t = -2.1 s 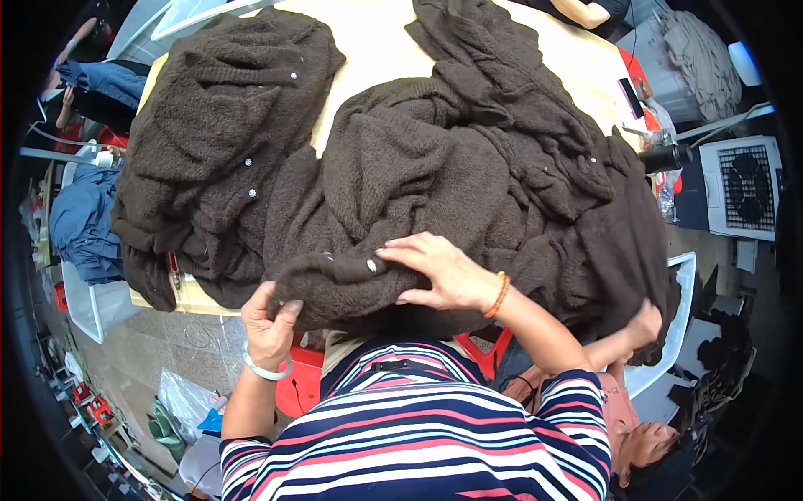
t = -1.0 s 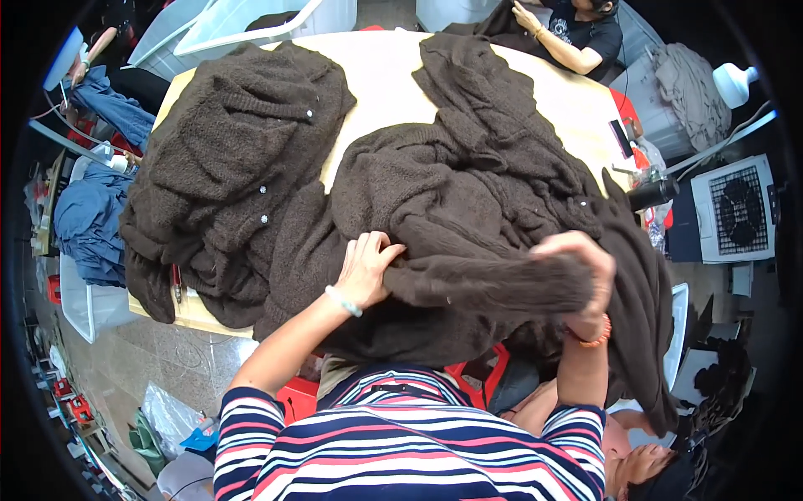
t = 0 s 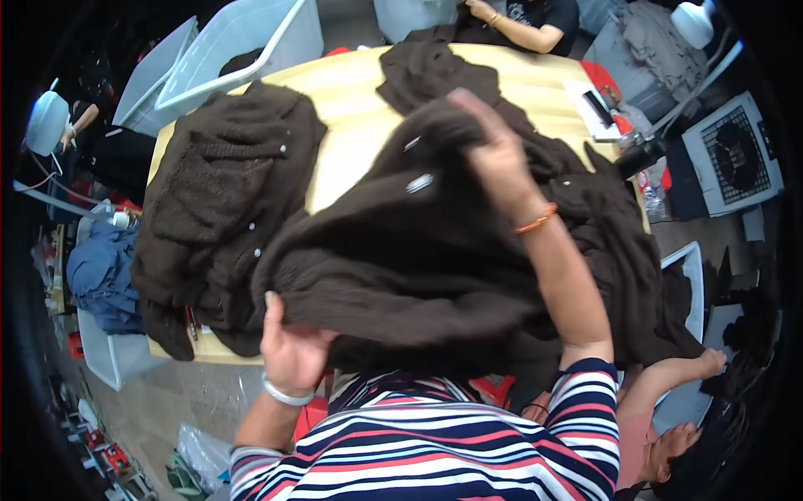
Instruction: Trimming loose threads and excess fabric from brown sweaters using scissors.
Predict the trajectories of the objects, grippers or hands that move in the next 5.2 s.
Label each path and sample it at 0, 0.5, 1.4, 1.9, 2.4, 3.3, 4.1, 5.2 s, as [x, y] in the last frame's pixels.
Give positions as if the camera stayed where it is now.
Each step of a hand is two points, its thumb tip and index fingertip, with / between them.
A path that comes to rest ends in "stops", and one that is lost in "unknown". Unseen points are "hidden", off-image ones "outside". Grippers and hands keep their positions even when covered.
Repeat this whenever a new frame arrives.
brown buttoned cardigan bundle: [408, 250] [382, 277] [395, 278] [392, 278] [409, 259] [395, 282] [392, 280] [416, 277]
left hand: [267, 298]/[306, 274] [349, 299]/[335, 276] [296, 217]/[289, 213] [326, 232]/[324, 219] [284, 242]/[288, 230] [344, 348]/[344, 339] [336, 342]/[339, 337] [336, 327]/[331, 333]
right hand: [463, 141]/[458, 102] [400, 322]/[400, 297] [496, 258]/[494, 260] [459, 222]/[452, 214] [570, 194]/[566, 176] [355, 352]/[350, 336] [348, 355]/[351, 348] [344, 342]/[344, 330]

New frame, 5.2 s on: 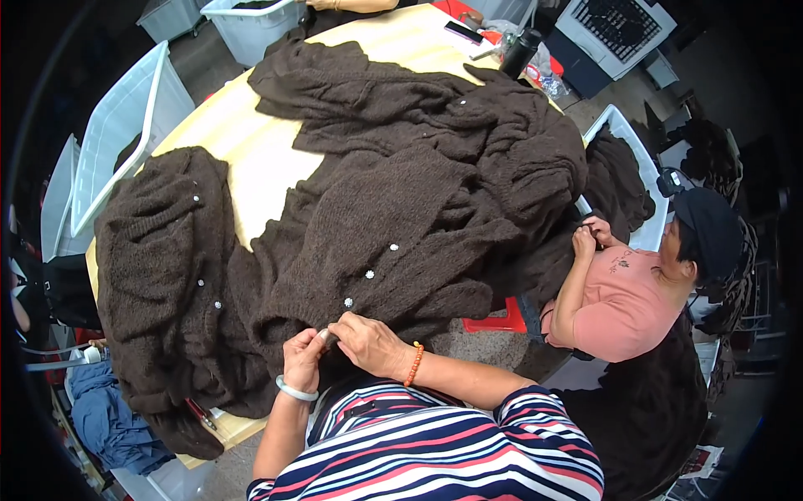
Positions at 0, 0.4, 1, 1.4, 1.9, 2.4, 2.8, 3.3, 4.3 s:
brown buttoned cardigan bundle: [370, 244] [364, 252] [353, 264] [353, 260] [356, 257] [357, 259] [357, 257] [360, 255] [341, 261]
left hand: [325, 333]/[323, 341] [329, 349]/[320, 331] [332, 338]/[331, 335] [333, 334]/[333, 331] [334, 335]/[336, 334] [334, 334]/[337, 334] [332, 335]/[334, 335] [333, 335]/[334, 336] [343, 320]/[346, 319]
right hand: [339, 340]/[333, 328] [339, 338]/[338, 324] [349, 339]/[343, 326] [355, 331]/[345, 322] [358, 332]/[349, 325] [351, 335]/[346, 334] [348, 338]/[344, 334] [353, 330]/[345, 330] [360, 316]/[354, 315]

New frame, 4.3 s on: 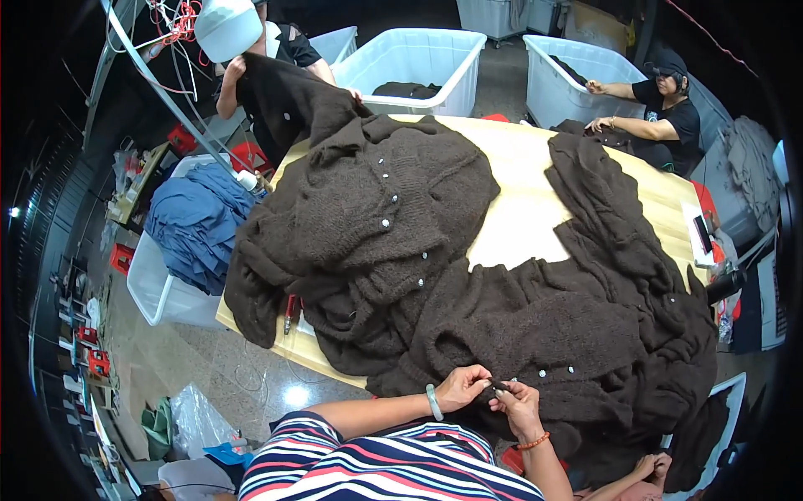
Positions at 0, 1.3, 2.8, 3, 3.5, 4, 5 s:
left hand: [487, 381]/[488, 382] [478, 394]/[476, 388] [477, 411]/[477, 407] [477, 405]/[477, 398] [495, 388]/[481, 398] [492, 386]/[493, 386] [497, 398]/[502, 384]
right hand: [498, 389]/[495, 385] [484, 400]/[487, 394] [485, 417]/[486, 411] [490, 417]/[491, 411] [503, 406]/[504, 397] [503, 399]/[504, 387] [508, 396]/[509, 384]

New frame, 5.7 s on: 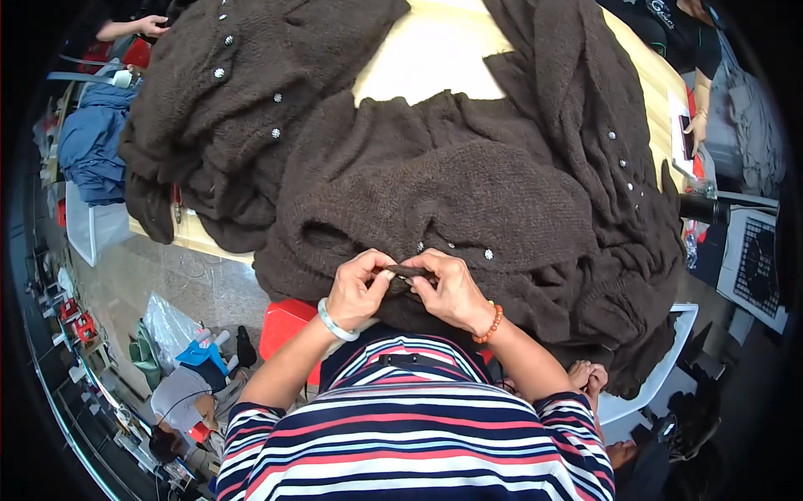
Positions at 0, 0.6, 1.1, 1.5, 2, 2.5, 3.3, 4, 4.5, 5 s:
brown buttoned cardigan bundle: [439, 207] [445, 205] [455, 197] [471, 189] [503, 99] outside outside outside outside outside
left hand: [387, 273]/[393, 268] [349, 260]/[324, 239] [350, 263]/[303, 242] [422, 256]/[422, 245] [405, 151]/[469, 137] unknown
right hand: [418, 277]/[408, 264] [415, 304]/[424, 219] [444, 262]/[446, 220] [442, 293]/[461, 238] [527, 164]/[543, 29] unknown

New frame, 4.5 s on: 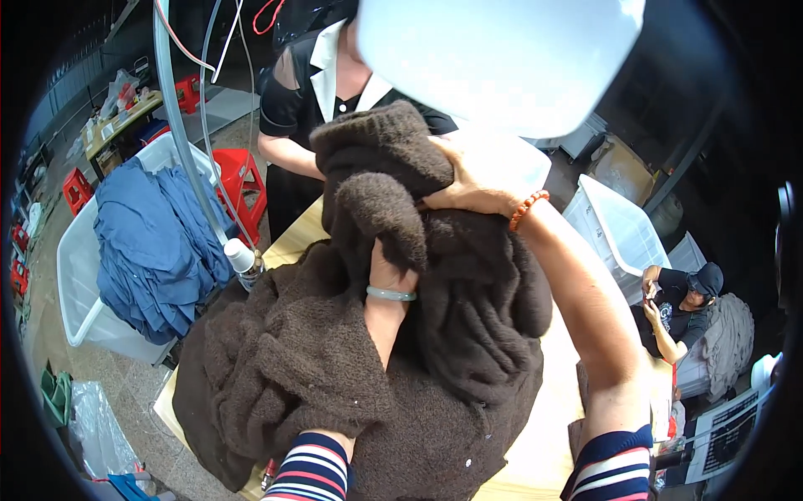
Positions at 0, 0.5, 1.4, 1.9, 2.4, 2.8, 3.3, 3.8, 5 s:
brown buttoned cardigan bundle: [427, 238] [396, 203] [315, 292] stops
pile of brown sweaters: [383, 395] [383, 395] [443, 406] [452, 419] [403, 404] [426, 397] [452, 406] [461, 423] [439, 419]
red long-nozzle tool: [269, 473] [269, 473] [269, 473] [269, 473] [269, 473] [269, 473] [269, 473] [269, 473] [407, 498]
left hand: [378, 220]/[402, 204] [399, 200]/[390, 182] [313, 330]/[300, 307] [352, 374]/[322, 342] [258, 356]/[233, 345] [306, 345]/[330, 352] [389, 372]/[377, 351] [363, 419]/[348, 401] outside
right hand: [424, 204]/[423, 140] [438, 166]/[430, 120] [450, 423]/[472, 385] [542, 457]/[556, 434] [550, 443]/[553, 431] [526, 415]/[523, 404] [551, 432]/[546, 426] [564, 445]/[567, 437] outside

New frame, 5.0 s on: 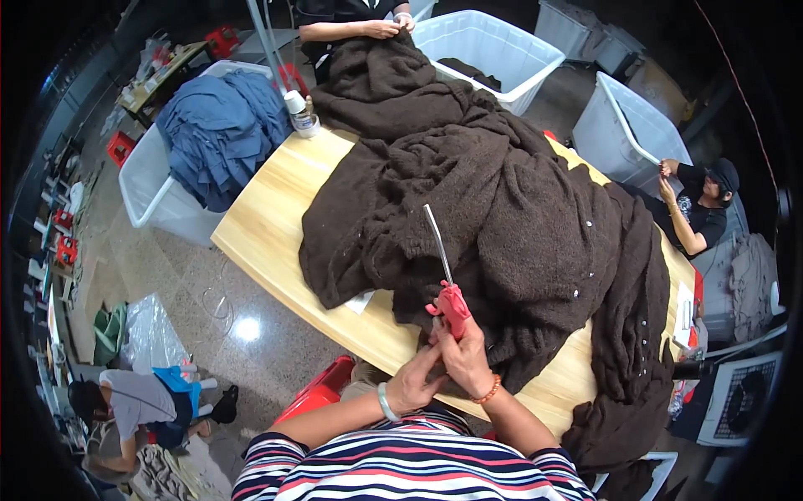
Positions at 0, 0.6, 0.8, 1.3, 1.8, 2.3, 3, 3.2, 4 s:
red long-nozzle tool: [452, 304] [405, 300] [384, 304] [368, 307] [392, 320] [366, 330] [368, 310] [360, 290] [375, 250]
left hand: [439, 373]/[442, 343] [362, 242]/[361, 241] [359, 248]/[359, 249] [354, 249]/[358, 249] [345, 269]/[337, 250] [331, 287]/[333, 287] [342, 243]/[338, 251] [334, 252]/[335, 256] [286, 236]/[289, 242]
right hand: [433, 327]/[438, 302] [413, 319]/[414, 305] [392, 320]/[399, 316] [376, 321]/[386, 317] [401, 340]/[401, 324] [378, 347]/[385, 341] [380, 323]/[387, 322] [361, 304]/[368, 302] [372, 263]/[382, 253]

